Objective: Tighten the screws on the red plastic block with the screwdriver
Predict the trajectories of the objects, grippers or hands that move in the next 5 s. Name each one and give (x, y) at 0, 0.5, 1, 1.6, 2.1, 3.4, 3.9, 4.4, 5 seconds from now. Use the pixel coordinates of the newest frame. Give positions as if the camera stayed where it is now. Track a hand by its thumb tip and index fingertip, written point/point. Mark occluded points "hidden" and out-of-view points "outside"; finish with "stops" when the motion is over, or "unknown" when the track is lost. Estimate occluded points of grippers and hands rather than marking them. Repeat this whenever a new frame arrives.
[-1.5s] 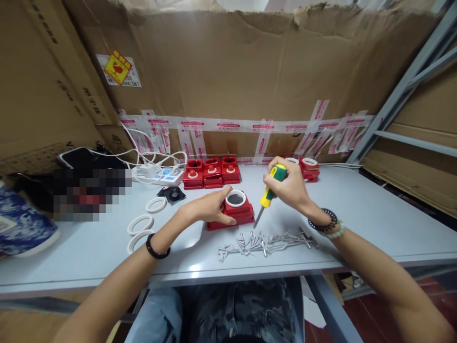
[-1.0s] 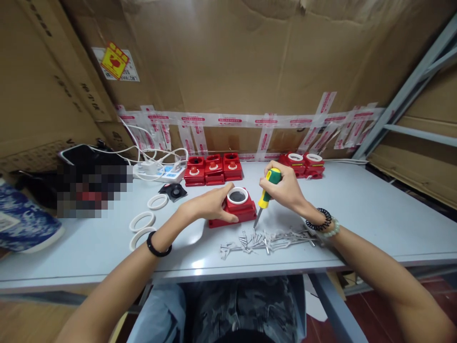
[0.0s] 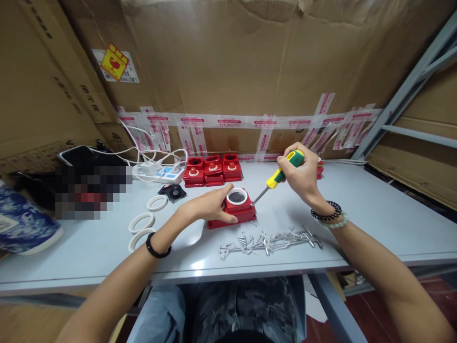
green and yellow screwdriver: (278, 176) (277, 176) (273, 181) (257, 180) (254, 179) (256, 180) stops
right hand: (279, 159)/(285, 160) (278, 158)/(286, 159) (274, 163)/(280, 163) (246, 161)/(245, 154) (247, 167)/(244, 151) (250, 180)/(243, 156) (249, 174)/(245, 158) (245, 171)/(252, 154) (254, 175)/(242, 155)

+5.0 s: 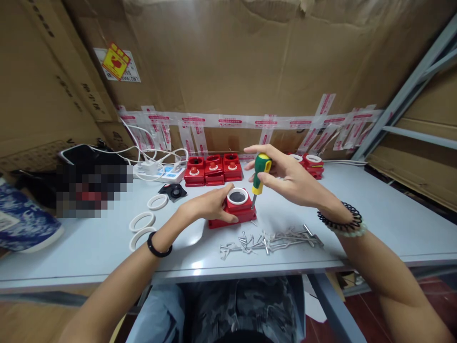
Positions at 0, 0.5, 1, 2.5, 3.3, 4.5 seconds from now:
red plastic block with white ring: (235, 209) (235, 209) (235, 209) (235, 208) (226, 201) (223, 206)
green and yellow screwdriver: (258, 180) (259, 180) (262, 184) (254, 177) (259, 154) (263, 190)
left hand: (237, 221)/(236, 197) (237, 221)/(234, 199) (237, 221)/(235, 199) (239, 219)/(233, 199) (233, 200)/(232, 172) (224, 197)/(229, 184)
right hand: (255, 175)/(243, 155) (252, 170)/(250, 160) (249, 166)/(261, 168) (246, 153)/(256, 158) (259, 141)/(263, 135) (258, 177)/(261, 171)

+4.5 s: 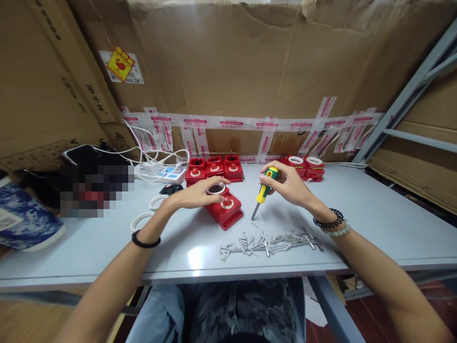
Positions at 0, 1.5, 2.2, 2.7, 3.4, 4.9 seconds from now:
green and yellow screwdriver: (264, 191) (270, 175) (270, 176) (267, 176) (247, 171) (246, 172)
small silver screw: (254, 225) (244, 198) (245, 201) (245, 202) hidden hidden
left hand: (225, 198)/(230, 186) (227, 222)/(228, 196) stops
right hand: (259, 179)/(262, 173) (277, 157)/(280, 157) (274, 160)/(278, 159) (267, 161)/(272, 158) (235, 151)/(243, 151) (239, 168)/(234, 156)

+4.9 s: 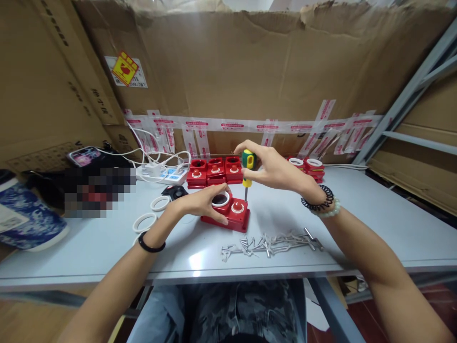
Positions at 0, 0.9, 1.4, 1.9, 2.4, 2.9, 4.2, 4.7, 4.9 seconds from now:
green and yellow screwdriver: (247, 173) (248, 175) (246, 174) (250, 176) (251, 175) (252, 175) (266, 182) (263, 200) (266, 196)
left hand: (230, 224)/(231, 198) (229, 223)/(231, 197) (229, 223)/(230, 197) (230, 223)/(231, 198) (230, 223)/(231, 197) (231, 223)/(231, 199) (233, 219)/(230, 194) (237, 216)/(230, 193) (237, 216)/(230, 193)
right hand: (240, 170)/(236, 158) (242, 167)/(247, 159) (238, 174)/(236, 158) (242, 173)/(244, 165) (244, 170)/(253, 166) (242, 171)/(247, 164) (258, 167)/(264, 164) (254, 185)/(259, 183) (256, 179)/(263, 176)

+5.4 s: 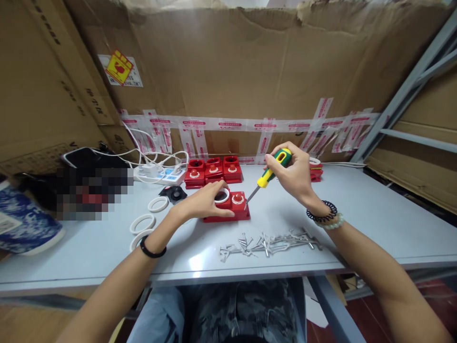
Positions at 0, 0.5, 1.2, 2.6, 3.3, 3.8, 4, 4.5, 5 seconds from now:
green and yellow screwdriver: (268, 175) (263, 178) (261, 177) (244, 179) (248, 179) (251, 177) (250, 180) (248, 179) (247, 177)
right hand: (264, 156)/(272, 156) (259, 161)/(265, 160) (258, 161)/(264, 161) (241, 179)/(228, 156) (240, 169)/(242, 155) (248, 177)/(240, 154) (245, 172)/(247, 163) (240, 174)/(242, 161) (242, 182)/(238, 163)

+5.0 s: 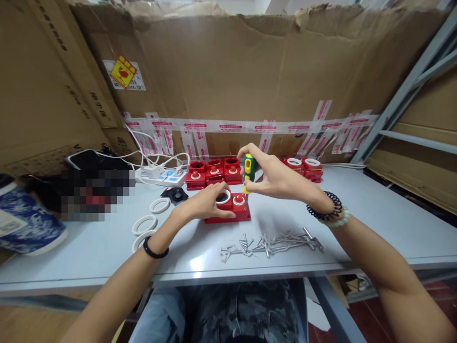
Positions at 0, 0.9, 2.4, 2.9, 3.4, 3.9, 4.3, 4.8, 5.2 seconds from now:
red plastic block with white ring: (230, 207) (230, 207) (230, 207) (232, 202) (231, 192) (225, 181) (238, 183) (251, 199) (233, 200)
green and yellow screwdriver: (248, 178) (246, 181) (249, 179) (254, 178) (267, 176) (268, 189) (274, 193) (271, 194) (285, 190)
left hand: (235, 217)/(230, 194) (234, 215)/(230, 194) (235, 215)/(231, 193) (236, 215)/(231, 192) (237, 204)/(229, 182) (228, 177)/(215, 174) (236, 189)/(229, 169) (246, 220)/(252, 185) (234, 214)/(240, 185)
right hand: (243, 183)/(238, 164) (246, 179)/(233, 164) (241, 168)/(250, 166) (244, 164)/(257, 165) (260, 162)/(275, 165) (243, 187)/(243, 178) (249, 174)/(252, 179) (246, 181)/(249, 182) (270, 198)/(275, 198)

